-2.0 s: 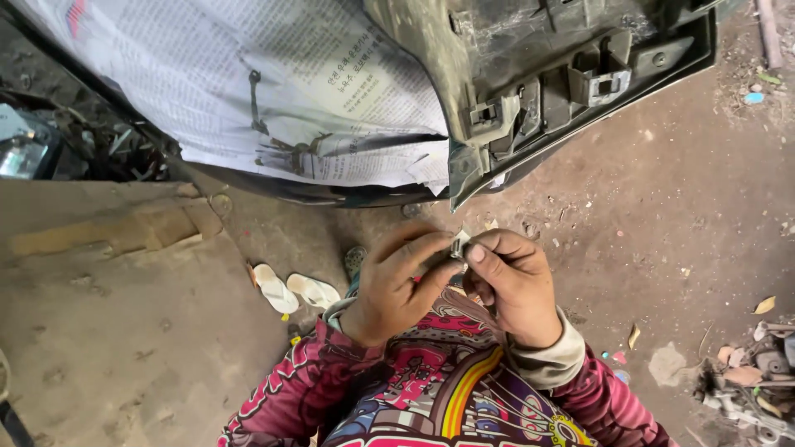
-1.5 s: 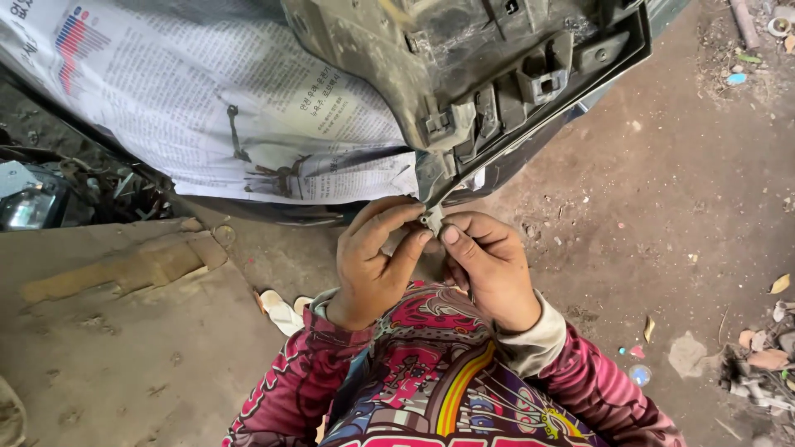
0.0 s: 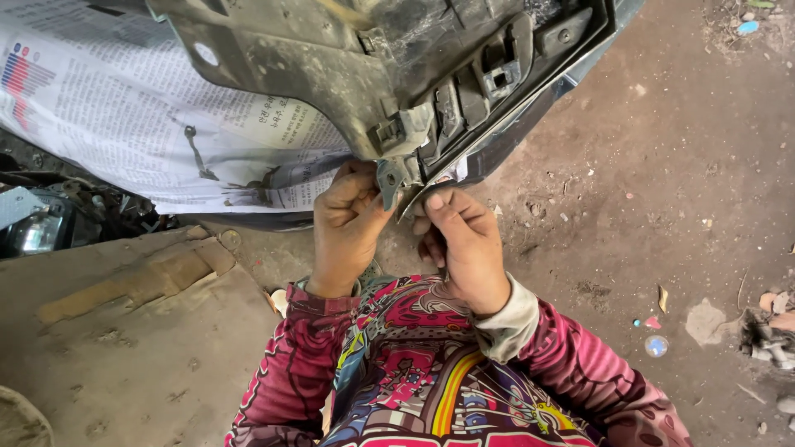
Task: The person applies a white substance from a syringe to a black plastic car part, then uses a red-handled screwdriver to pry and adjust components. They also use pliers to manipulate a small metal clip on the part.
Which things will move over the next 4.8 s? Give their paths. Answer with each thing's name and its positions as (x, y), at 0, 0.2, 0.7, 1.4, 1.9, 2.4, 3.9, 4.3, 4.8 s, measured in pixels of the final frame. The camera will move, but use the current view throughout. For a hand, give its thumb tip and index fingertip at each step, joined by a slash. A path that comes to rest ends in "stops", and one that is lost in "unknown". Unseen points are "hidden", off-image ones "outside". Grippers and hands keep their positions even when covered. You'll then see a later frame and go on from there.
left hand: (396, 194)/(395, 183) (390, 194)/(392, 181) (391, 195)/(393, 185) (381, 188)/(387, 175) (381, 192)/(383, 183) (387, 198)/(387, 176) (394, 199)/(382, 200) (396, 224)/(396, 199) (383, 206)/(381, 191)
right hand: (438, 199)/(427, 216) (437, 210)/(441, 204) (426, 220)/(423, 188) (421, 222)/(418, 183) (410, 242)/(406, 201) (414, 222)/(417, 196) (421, 231)/(421, 192) (419, 218)/(417, 186) (419, 214)/(420, 192)

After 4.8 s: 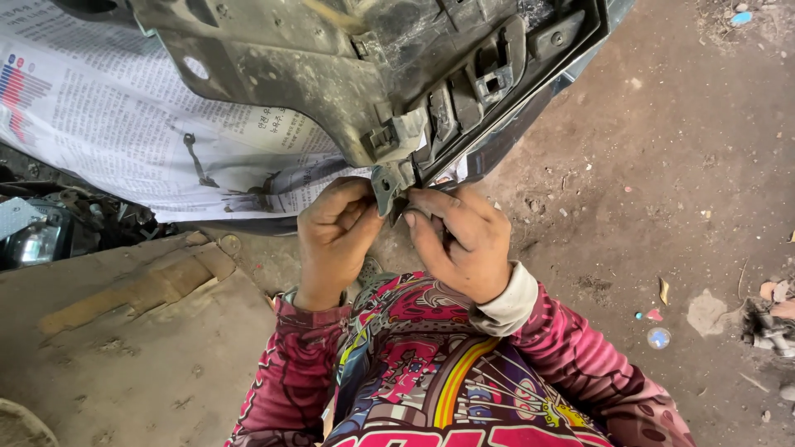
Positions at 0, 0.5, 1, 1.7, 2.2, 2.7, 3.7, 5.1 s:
left hand: (380, 208)/(378, 192) (379, 208)/(377, 194) (375, 209)/(376, 193) (382, 202)/(377, 179) (386, 201)/(385, 186) (390, 202)/(383, 182) (391, 197)/(390, 174) (404, 198)/(401, 172)
right hand: (415, 215)/(415, 193) (411, 236)/(411, 195) (414, 232)/(413, 192) (413, 230)/(399, 191) (412, 232)/(398, 196) (434, 208)/(427, 177) (435, 209)/(424, 173) (505, 166)/(500, 156)

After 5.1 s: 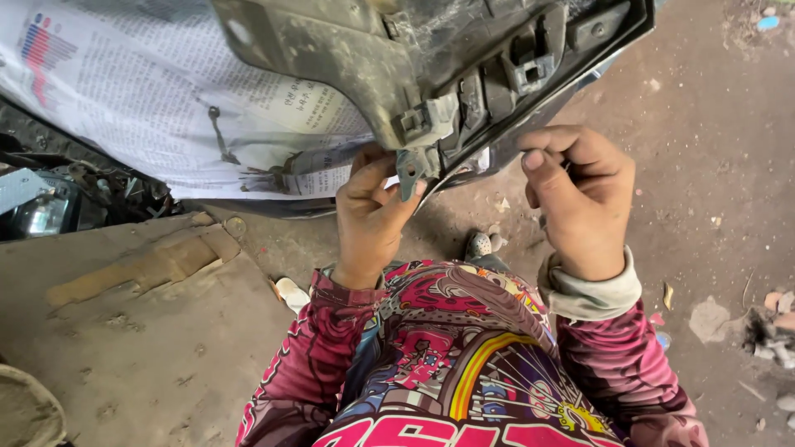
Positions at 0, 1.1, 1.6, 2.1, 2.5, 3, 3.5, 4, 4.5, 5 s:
small grey plastic fragment: hidden hidden hidden (449, 188) (446, 188) (463, 161) (458, 155) (453, 151) (456, 159) (454, 162)
left hand: (422, 186)/(420, 159) (405, 177)/(401, 152) (416, 189)/(413, 165) (429, 181)/(434, 162) (426, 180)/(430, 165) (451, 162)/(444, 154) (445, 153)/(441, 139) (433, 145)/(431, 135) (441, 153)/(437, 144) (438, 154)/(435, 142)
right hand: (529, 159)/(525, 148) (453, 242)/(453, 164) (476, 232)/(465, 171) (484, 202)/(475, 167) (473, 186)/(470, 169) (481, 158)/(485, 156) (471, 153)/(478, 147) (480, 151)/(484, 144) (471, 157)/(481, 160) (472, 165)/(468, 163)

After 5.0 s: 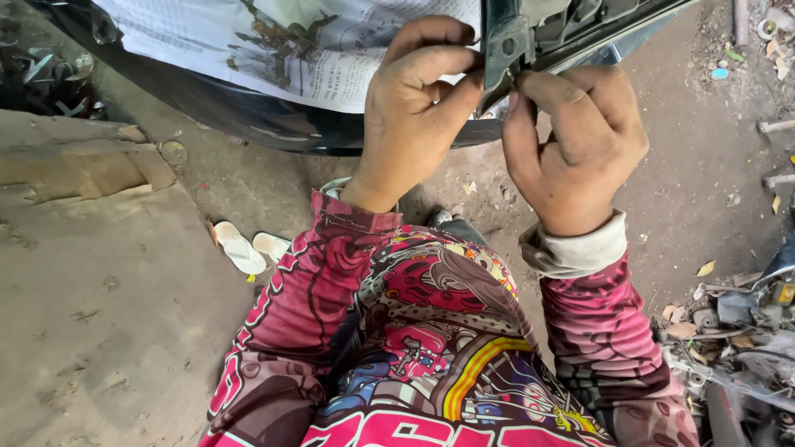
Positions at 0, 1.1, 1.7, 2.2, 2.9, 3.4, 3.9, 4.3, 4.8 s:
small grey plastic fragment: (502, 89) hidden hidden hidden hidden hidden (559, 88) (586, 86) (597, 122)
left hand: (479, 79)/(481, 61) (492, 108)/(494, 82) (487, 140)/(485, 120) (495, 146)/(498, 120) (481, 157)/(485, 131) (484, 123)/(494, 106) (525, 75)/(540, 46) (553, 74)/(564, 42) (548, 128)/(567, 90)
right hand: (525, 97)/(530, 88) (519, 140)/(530, 92) (505, 185)/(512, 117) (530, 189)/(522, 121) (524, 187)/(520, 125) (569, 142)/(559, 119) (598, 106)/(602, 106) (628, 96)/(620, 101) (642, 118)/(635, 125)

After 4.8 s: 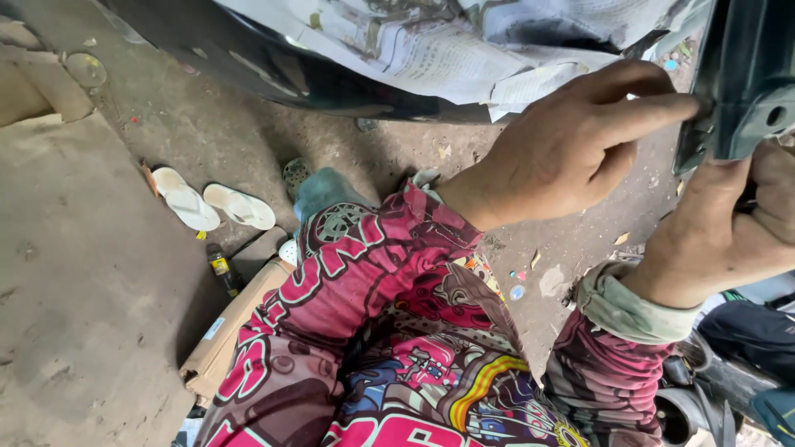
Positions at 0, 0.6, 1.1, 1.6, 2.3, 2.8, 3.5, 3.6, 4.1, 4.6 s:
small grey plastic fragment: (693, 143) (662, 155) (639, 154) (614, 152) (612, 153) (607, 153) (590, 146) (585, 146) (562, 150) hidden
left hand: (636, 137)/(694, 100) (625, 152)/(666, 122) (609, 184)/(620, 123) (584, 191)/(608, 155) (583, 136)/(610, 126) (588, 140)/(590, 142) (553, 175)/(583, 98) (554, 176)/(580, 101) (565, 176)/(569, 99) (528, 230)/(525, 208)
right hand: (741, 149)/(717, 151) (696, 188)/(697, 175) (640, 184)/(653, 149) (617, 195)/(645, 142) (620, 191)/(637, 146) (617, 194)/(637, 150) (608, 197)/(648, 136) (606, 194)/(646, 135) (606, 220)/(649, 154) (612, 206)/(585, 215)

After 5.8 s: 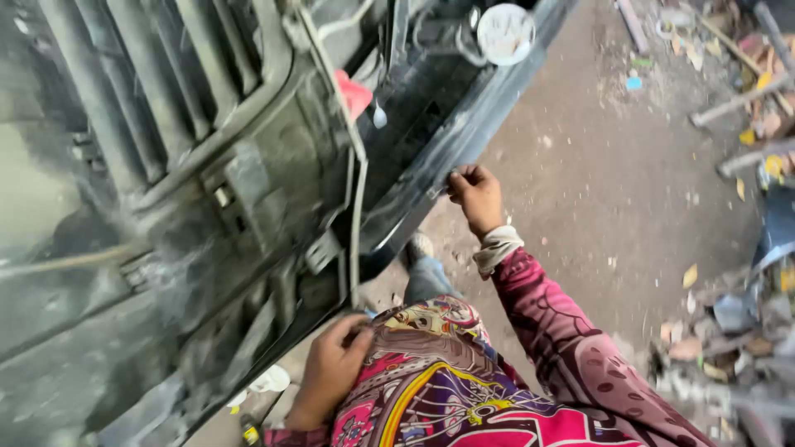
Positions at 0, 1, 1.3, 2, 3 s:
small white glue bottle with thin nozzle: (379, 115) (379, 115) hidden hidden (420, 319)
left hand: (369, 331)/(365, 317) (364, 336)/(354, 331) unknown
right hand: (453, 175)/(453, 173) (362, 109)/(361, 101) (358, 111)/(355, 104) (389, 95)/(384, 88) (396, 374)/(400, 347)

